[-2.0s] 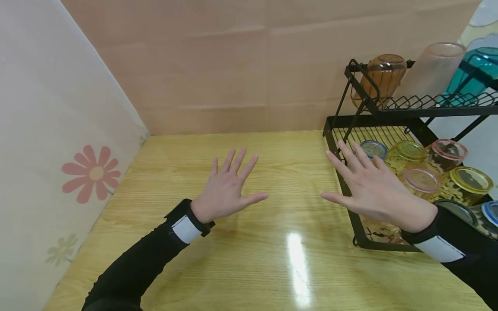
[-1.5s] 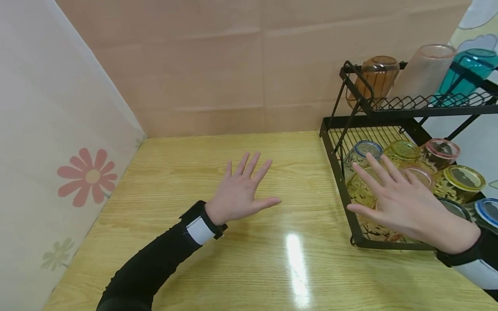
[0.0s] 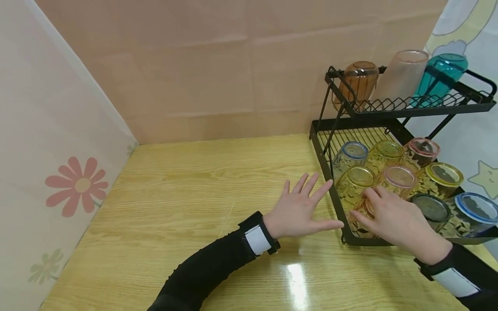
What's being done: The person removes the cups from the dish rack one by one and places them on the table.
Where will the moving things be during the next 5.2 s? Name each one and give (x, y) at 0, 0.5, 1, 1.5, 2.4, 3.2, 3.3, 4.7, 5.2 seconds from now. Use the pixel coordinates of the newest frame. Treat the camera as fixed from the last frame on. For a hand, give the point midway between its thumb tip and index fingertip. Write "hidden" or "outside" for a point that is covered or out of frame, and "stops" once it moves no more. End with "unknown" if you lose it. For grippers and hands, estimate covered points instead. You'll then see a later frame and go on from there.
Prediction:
small pale orange glass: (364, 217) (373, 212) (354, 193) (319, 176) (293, 169) (267, 180) (262, 182) (160, 170) (149, 171)
right hand: (366, 211) (376, 202) (361, 176) (334, 160) (310, 159) (286, 181) (286, 188) (340, 200) (361, 197)

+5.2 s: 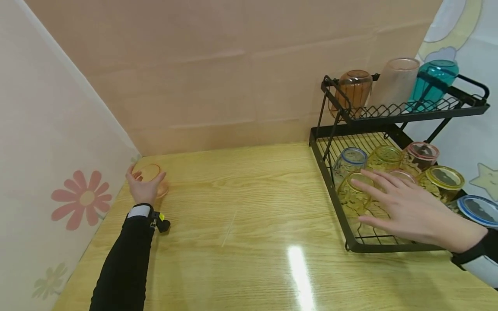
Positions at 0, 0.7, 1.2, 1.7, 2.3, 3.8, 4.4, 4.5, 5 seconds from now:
smoky gray glass: (423, 218) (423, 218) (423, 218) (423, 218) (405, 221) (360, 188) (299, 169) (293, 166) (271, 151)
left hand: (147, 167) (155, 169) (175, 156) (218, 158) (265, 172) (285, 168) (249, 154) (243, 151) (232, 144)
right hand: (361, 202) (390, 200) (413, 208) (411, 211) (410, 215) (371, 165) (308, 152) (302, 150) (287, 136)

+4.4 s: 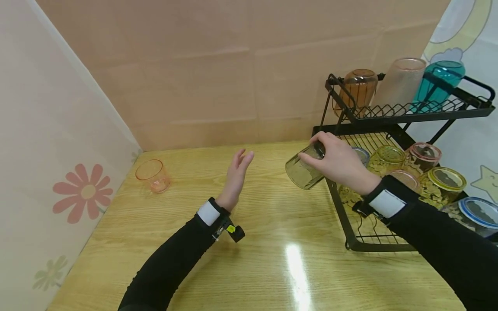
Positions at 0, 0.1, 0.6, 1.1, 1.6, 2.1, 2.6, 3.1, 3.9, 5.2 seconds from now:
smoky gray glass: (306, 167) (299, 163) (276, 148) (266, 146) (260, 151) (250, 155) (225, 169) (200, 168) (191, 171) (188, 170)
left hand: (252, 151) (246, 148) (235, 140) (247, 134) (245, 137) (233, 142) (215, 152) (195, 152) (189, 157) (203, 151)
right hand: (311, 151) (305, 148) (290, 134) (281, 136) (273, 143) (266, 154) (284, 186) (326, 197) (393, 187) (454, 186)

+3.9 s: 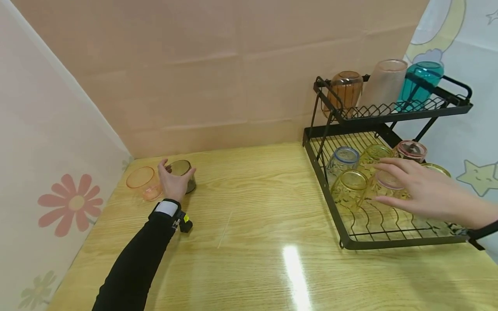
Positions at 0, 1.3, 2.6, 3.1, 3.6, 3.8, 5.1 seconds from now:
clear glass with blue base: (445, 224) (445, 224) (432, 214) (433, 211) (430, 194) (421, 185) (298, 165)
left hand: (181, 162) (195, 156) (267, 173) unknown
right hand: (382, 184) (439, 181) (453, 201) (450, 194) (451, 176) (434, 164) (313, 154)

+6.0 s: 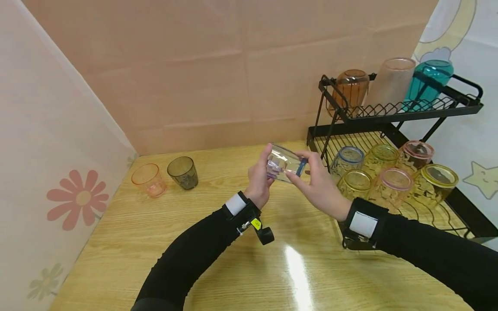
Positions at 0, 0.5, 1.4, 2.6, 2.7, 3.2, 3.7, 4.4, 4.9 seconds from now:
clear glass with blue base: (286, 164) (260, 175) (221, 165) (216, 168) stops
small yellow glass: (354, 186) (354, 186) (354, 186) (354, 186) (354, 186) (354, 186) (354, 186) (350, 189) (353, 173)
left hand: (277, 152) (257, 160) (225, 152) (227, 152) (231, 151) (260, 160) (283, 173) (308, 191) (315, 190)
right hand: (296, 165) (304, 191) (354, 185) (370, 176) (368, 176) (356, 180) (345, 181) (346, 177) (357, 159)

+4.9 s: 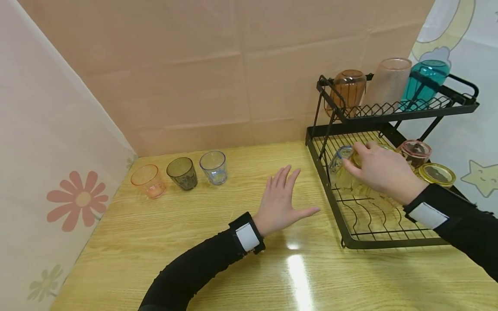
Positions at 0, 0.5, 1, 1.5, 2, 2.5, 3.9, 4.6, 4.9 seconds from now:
small yellow glass: (350, 171) (329, 165) (303, 157) (281, 150) (272, 154) (269, 157) (248, 164) stops
left hand: (314, 189) (298, 172) (273, 152) (251, 144) (263, 145) (260, 146) (253, 151) stops
right hand: (355, 159) (339, 149) (318, 139) (303, 139) (289, 145) (283, 152) (355, 185) (374, 172) (379, 169)

